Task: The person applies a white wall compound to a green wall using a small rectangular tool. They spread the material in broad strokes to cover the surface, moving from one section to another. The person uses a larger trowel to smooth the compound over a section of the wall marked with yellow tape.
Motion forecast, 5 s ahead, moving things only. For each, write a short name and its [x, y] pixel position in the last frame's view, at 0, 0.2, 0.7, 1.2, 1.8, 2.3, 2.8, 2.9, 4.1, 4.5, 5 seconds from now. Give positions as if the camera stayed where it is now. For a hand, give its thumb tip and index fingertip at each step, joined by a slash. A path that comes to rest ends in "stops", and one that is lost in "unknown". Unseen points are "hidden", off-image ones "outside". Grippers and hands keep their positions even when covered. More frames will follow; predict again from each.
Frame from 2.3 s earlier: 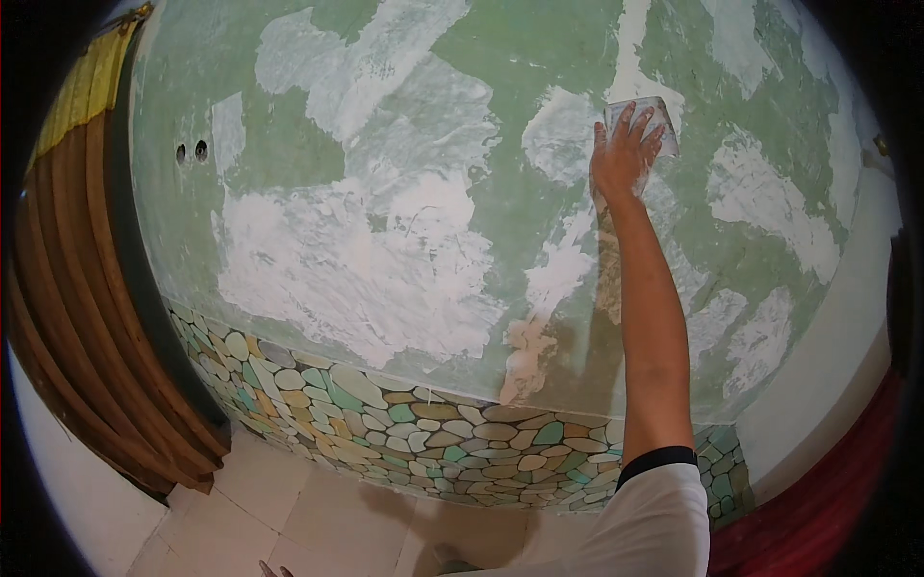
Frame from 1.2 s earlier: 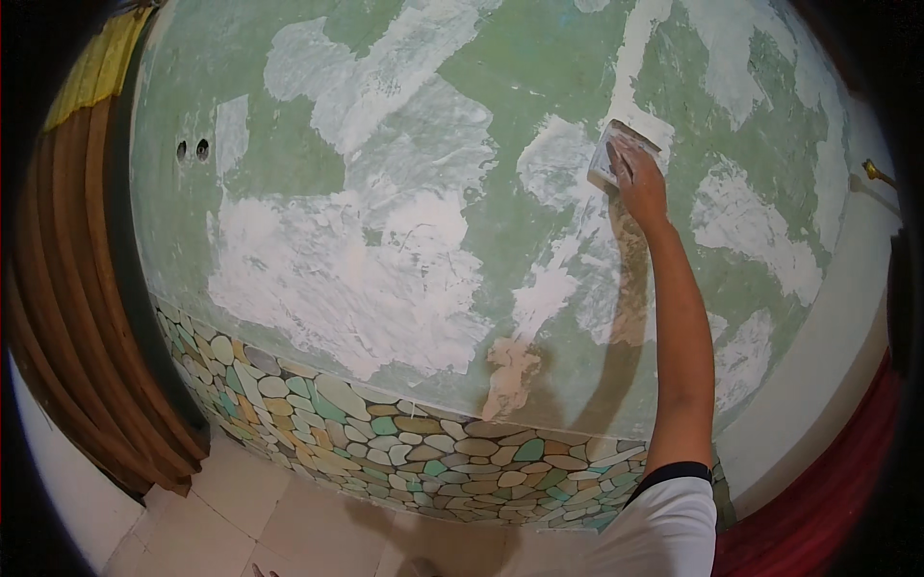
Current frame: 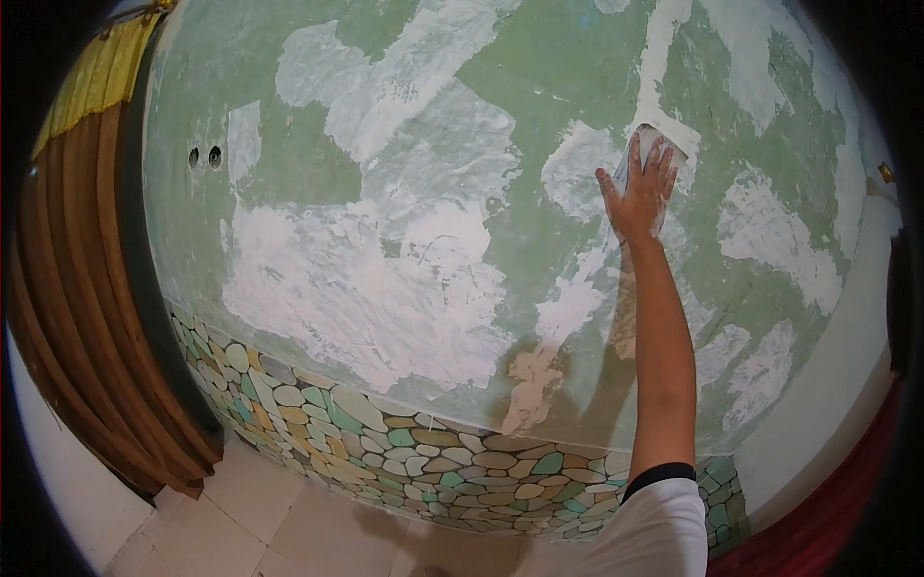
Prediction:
white sandpaper sheet: [654, 154] [655, 152] [650, 132] [652, 124] [656, 130] [656, 139] [638, 179] [633, 194] [565, 319] [558, 330] [535, 387]

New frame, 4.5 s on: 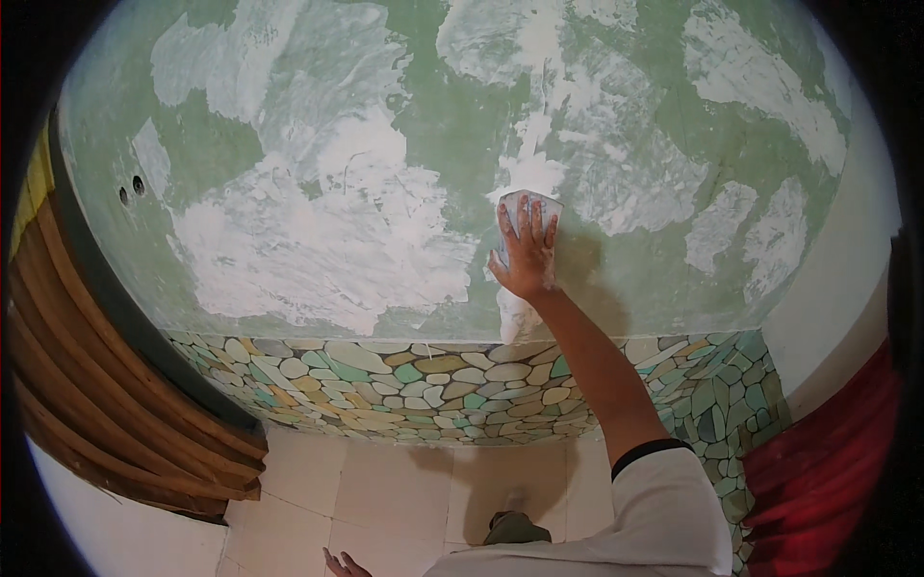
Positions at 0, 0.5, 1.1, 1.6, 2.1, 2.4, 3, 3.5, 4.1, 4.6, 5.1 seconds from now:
white sandpaper sheet: [530, 219] [525, 287] [547, 366] [598, 378] [583, 387] [573, 382] [602, 372] [720, 336] [762, 268] [775, 256] [807, 191]
left hand: [346, 555]/[326, 550] [358, 529]/[335, 526] [477, 392]/[474, 382] [568, 380]/[569, 365] [560, 388]/[564, 375] [555, 383]/[557, 359] [594, 371]/[597, 345] [616, 280]/[604, 252] [632, 247]/[622, 225] stops
right hand: [493, 257]/[501, 208] [503, 315]/[489, 284] [572, 366]/[548, 328] [626, 381]/[612, 341] [613, 389]/[599, 355] [614, 373]/[589, 364] [626, 371]/[599, 366] [729, 336]/[720, 333] [755, 265]/[770, 258] [773, 249]/[783, 247] [804, 187]/[811, 176]

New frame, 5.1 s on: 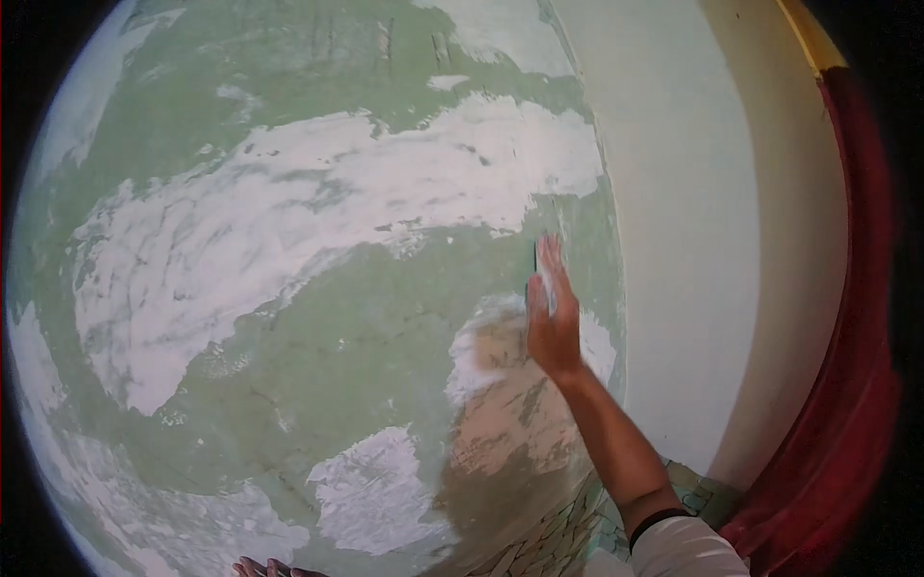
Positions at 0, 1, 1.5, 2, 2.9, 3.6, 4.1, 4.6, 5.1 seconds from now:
white sandpaper sheet: [544, 277] [521, 161] [583, 142] [508, 150] [137, 328] [119, 77] [113, 85] [133, 43] [93, 89]
left hand: [294, 572]/[270, 560] [294, 570]/[272, 559] [301, 574]/[280, 561] [307, 573]/[288, 557] outside outside outside stops
right hand: [533, 279]/[541, 242] [493, 166]/[506, 126] [573, 139]/[581, 128] [481, 153]/[499, 120] [138, 368]/[118, 305] [101, 100]/[122, 64] [95, 106]/[117, 66] [111, 63]/[139, 31] [78, 108]/[97, 76]

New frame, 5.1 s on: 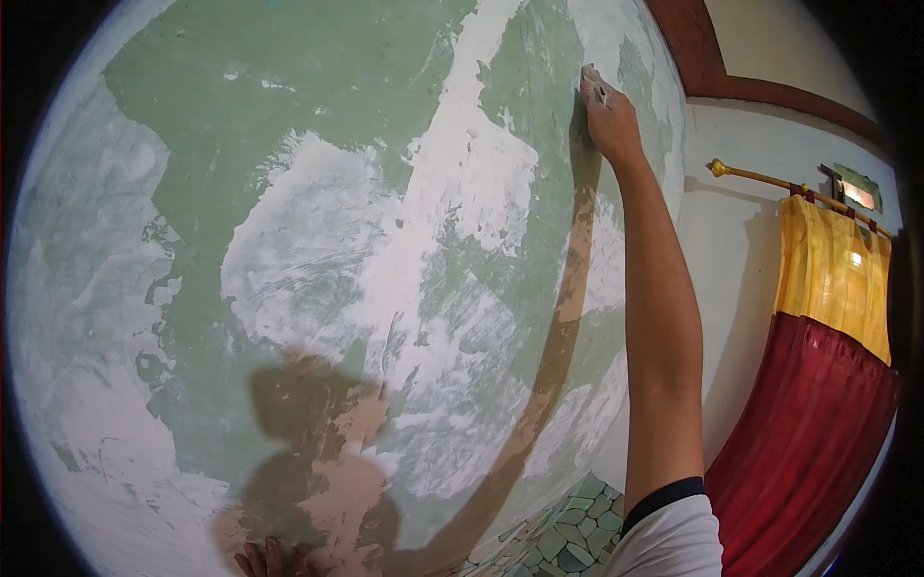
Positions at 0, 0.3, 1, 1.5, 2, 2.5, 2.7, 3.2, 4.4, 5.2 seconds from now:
white sandpaper sheet: [596, 89] [601, 79] [599, 107] [590, 366] outside outside [576, 576] [580, 565] [686, 277] [672, 225]
left hand: [306, 563]/[297, 543] [304, 566]/[297, 546] [299, 568]/[297, 549] [295, 566]/[261, 541] outside outside outside/[556, 576] [579, 557]/[572, 542] [498, 524]/[485, 513] [517, 497]/[491, 491]
right hand: [587, 84]/[589, 72] [589, 74]/[591, 64] [588, 106]/[591, 87] [600, 374]/[605, 344] outside/[521, 576] [589, 570]/[579, 569] [596, 570]/[585, 571] [596, 553]/[572, 568] [681, 276]/[682, 270] [668, 227]/[670, 224]

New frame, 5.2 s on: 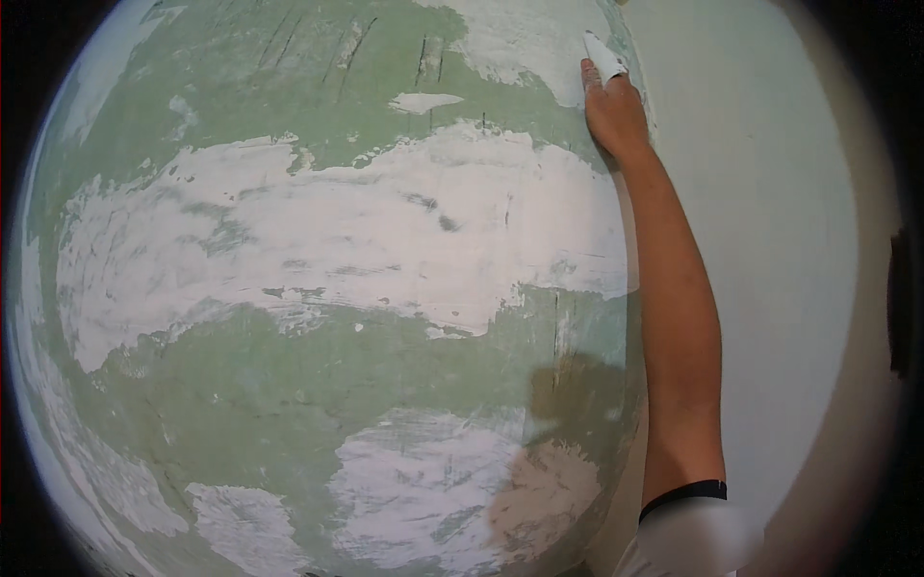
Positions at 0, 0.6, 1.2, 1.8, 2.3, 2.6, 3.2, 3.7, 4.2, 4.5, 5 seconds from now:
white sandpaper sheet: [603, 59] [601, 81] [597, 48] [522, 20] [427, 375] hidden hidden hidden hidden hidden hidden
left hand: outside/[314, 575] outside outside outside outside unknown
right hand: [585, 61]/[609, 64] [590, 88]/[593, 71] [580, 51]/[589, 49] [503, 30]/[532, 27] [425, 383]/[445, 345] unknown

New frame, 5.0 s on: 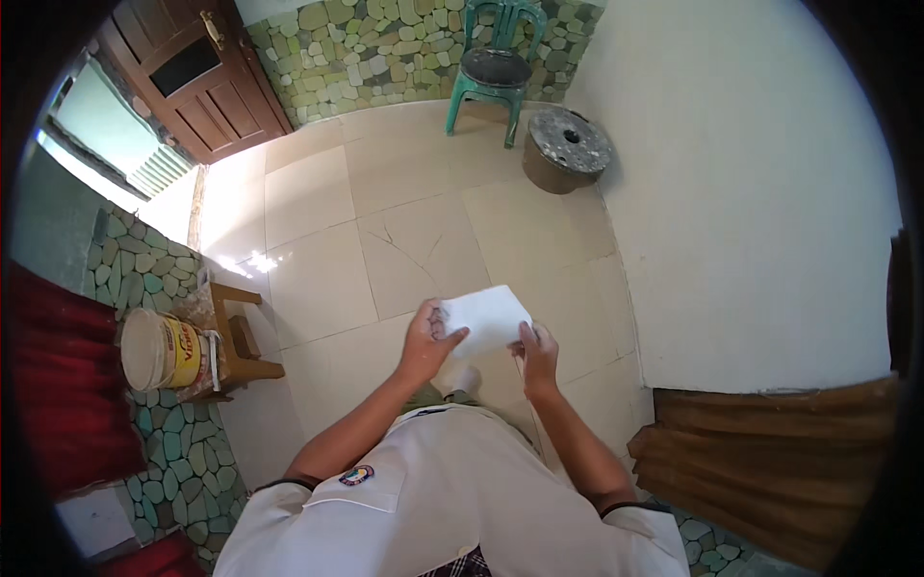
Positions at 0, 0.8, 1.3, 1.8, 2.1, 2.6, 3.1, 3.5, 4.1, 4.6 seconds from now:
white sandpaper sheet: [484, 317] [438, 117] [480, 76] [505, 55] [504, 60] [503, 72] [494, 79] [500, 88] [499, 87] [501, 78]
left hand: [463, 334]/[451, 307] [420, 122]/[411, 111] [467, 72]/[463, 73] [437, 55]/[432, 66] [430, 32]/[426, 41] [409, 34]/[402, 43] [438, 36]/[430, 43] [441, 64]/[433, 74] [448, 83]/[440, 94] [427, 88]/[421, 97]
right hand: [521, 324]/[514, 327] [468, 123]/[464, 131] [502, 78]/[498, 84] [510, 57]/[509, 63] [506, 62]/[504, 66] [500, 73]/[501, 78] [496, 72]/[499, 76] [504, 77]/[504, 79] [504, 78]/[502, 79] [498, 60]/[497, 61]

